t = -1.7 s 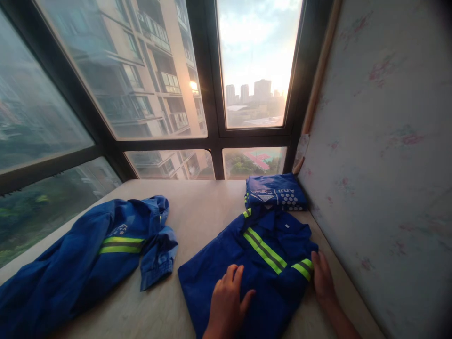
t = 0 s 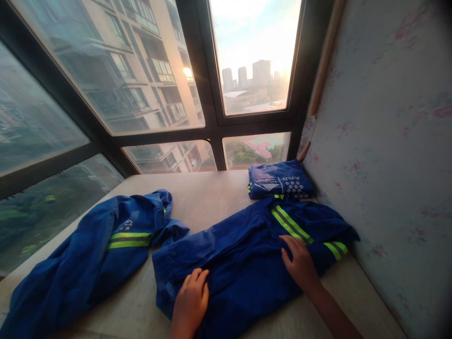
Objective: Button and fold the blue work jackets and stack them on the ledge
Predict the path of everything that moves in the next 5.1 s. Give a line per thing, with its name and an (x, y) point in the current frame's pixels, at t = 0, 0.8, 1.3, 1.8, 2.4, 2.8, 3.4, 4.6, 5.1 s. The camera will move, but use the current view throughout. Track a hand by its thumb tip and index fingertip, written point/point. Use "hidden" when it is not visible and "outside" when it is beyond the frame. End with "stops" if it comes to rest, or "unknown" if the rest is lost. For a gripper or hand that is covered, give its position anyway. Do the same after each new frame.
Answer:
blue work jacket with reflective stripes: (249, 264) (251, 257) (251, 261) (263, 264) (232, 265) (222, 257) (236, 258) (231, 258) (229, 260)
left hand: (201, 283)/(208, 271) (208, 262)/(213, 253) (200, 262)/(201, 243) (229, 262)/(235, 244) (223, 287)/(222, 267) (203, 251)/(204, 240) (204, 286)/(207, 275) (213, 300)/(216, 295) (234, 306)/(232, 306)
right hand: (285, 249)/(279, 238) (279, 243)/(273, 240) (319, 273)/(317, 276) (305, 258)/(322, 248) (245, 217)/(234, 208) (234, 229)/(231, 217) (275, 249)/(267, 247) outside/(227, 321) (235, 294)/(233, 301)

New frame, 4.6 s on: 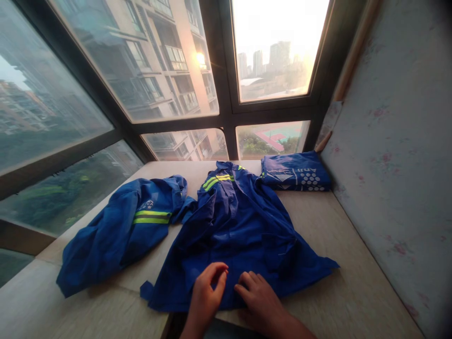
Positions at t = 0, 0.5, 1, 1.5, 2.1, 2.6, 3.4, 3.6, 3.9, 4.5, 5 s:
left hand: (224, 274)/(226, 270) (243, 281)/(241, 281) (244, 278)/(245, 275) (241, 278)/(247, 275) (216, 284)/(226, 276) (240, 263)/(246, 254) (245, 252)/(252, 252) (246, 253)/(252, 253) (245, 252)/(251, 252) (209, 262)/(218, 254) (234, 233)/(240, 229)
right hand: (243, 308)/(235, 293) (243, 271)/(241, 277) (247, 270)/(245, 276) (249, 270)/(244, 272) (282, 248)/(279, 246) (250, 257)/(246, 256) (254, 250)/(249, 249) (254, 249)/(250, 249) (254, 247)/(250, 246) (275, 241)/(270, 239) (242, 232)/(239, 231)

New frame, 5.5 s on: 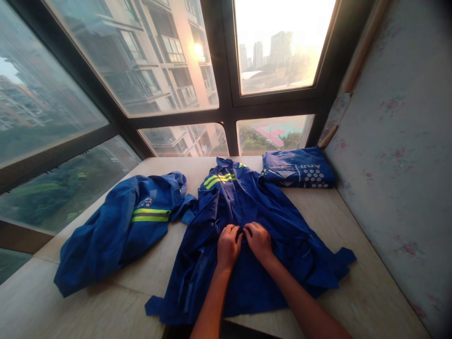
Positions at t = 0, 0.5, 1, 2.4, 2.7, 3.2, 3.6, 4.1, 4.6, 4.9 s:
blue work jacket with reflective stripes: (242, 243) (242, 243) (243, 243) (246, 253) (245, 252) (242, 252) (243, 254) (244, 257) stops
left hand: (240, 233)/(242, 227) (237, 232)/(242, 229) (240, 233)/(244, 233) (224, 242)/(231, 236) (233, 223)/(238, 219) (234, 219)/(240, 215) (235, 219)/(241, 219) (229, 224)/(236, 220) (221, 220)/(223, 211) (236, 212)/(238, 205)
right hand: (246, 228)/(243, 230) (245, 231)/(241, 233) (247, 228)/(244, 229) (270, 218)/(266, 217) (242, 216)/(237, 210) (243, 217)/(239, 217) (242, 217)/(238, 217) (252, 210)/(248, 211) (251, 207)/(246, 199) (242, 210)/(237, 209)

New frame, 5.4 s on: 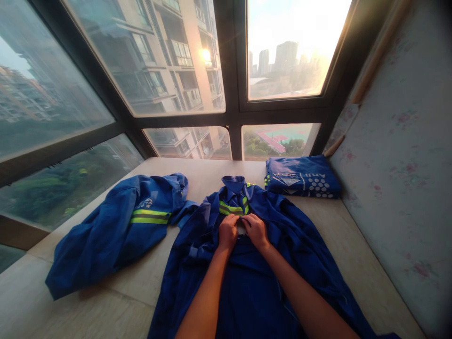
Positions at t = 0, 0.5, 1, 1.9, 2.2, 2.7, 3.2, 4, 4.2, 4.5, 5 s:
blue work jacket with reflective stripes: (245, 271) (245, 273) (245, 263) (235, 253) (229, 255) (82, 196) (124, 222) stops
blue work jacket with reflective stripes: (302, 173) (302, 173) (302, 173) (302, 173) (302, 173) (302, 173) (302, 173) (302, 173) (302, 173) (300, 173) (287, 221)
left hand: (235, 222)/(242, 218) (236, 225)/(244, 221) (195, 210)/(199, 203) (244, 277)/(221, 245) (218, 268)/(211, 249) (72, 190)/(14, 201) (211, 239)/(211, 230) (234, 228)/(235, 232) stops
right hand: (244, 219)/(241, 220) (247, 216)/(244, 216) (280, 192)/(278, 194) (237, 245)/(231, 240) (242, 238)/(237, 235) (273, 242)/(267, 240) (274, 239)/(267, 238) (291, 216)/(285, 210) (302, 193)/(296, 182) (304, 177)/(299, 173) (290, 180)/(280, 176)

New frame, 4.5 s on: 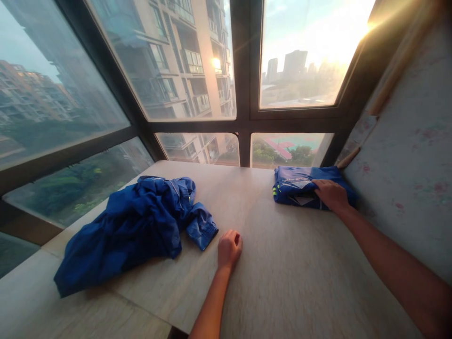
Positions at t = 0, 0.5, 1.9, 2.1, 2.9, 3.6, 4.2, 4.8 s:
blue work jacket with reflective stripes: (311, 184) (299, 235) hidden (301, 262) hidden (267, 259) (266, 256) (270, 263)
left hand: (238, 237)/(239, 242) (239, 238)/(239, 241) (229, 245)/(229, 237) (274, 267)/(265, 249) unknown
right hand: (315, 188)/(311, 183) (303, 192)/(292, 187) unknown

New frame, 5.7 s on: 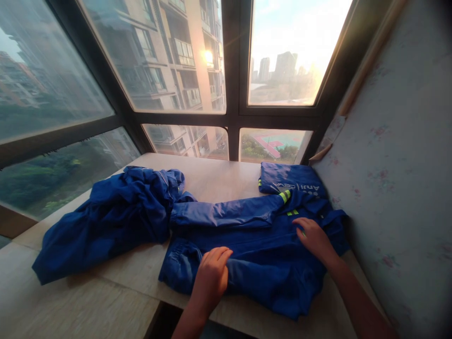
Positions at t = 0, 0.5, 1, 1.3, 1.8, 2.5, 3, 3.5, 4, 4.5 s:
blue work jacket with reflective stripes: (251, 247) (246, 243) (244, 244) (242, 245) (252, 245) (261, 241) (261, 240) (255, 249) stops
left hand: (220, 266)/(235, 252) (297, 232)/(300, 225) (305, 219)/(304, 215) (308, 220)/(309, 221) (308, 259)/(311, 256) (185, 227)/(195, 223) (193, 225)/(197, 222) (193, 219)/(197, 213) (192, 246)/(197, 238) (194, 259)/(198, 260)
right hand: (298, 229)/(291, 224) (307, 218)/(301, 211) (303, 212)/(305, 215) (302, 211)/(307, 215) (302, 211)/(305, 214) (202, 241)/(199, 240) (191, 244)/(191, 250) (175, 316)/(175, 316) (267, 239)/(251, 232) (305, 252)/(290, 244)

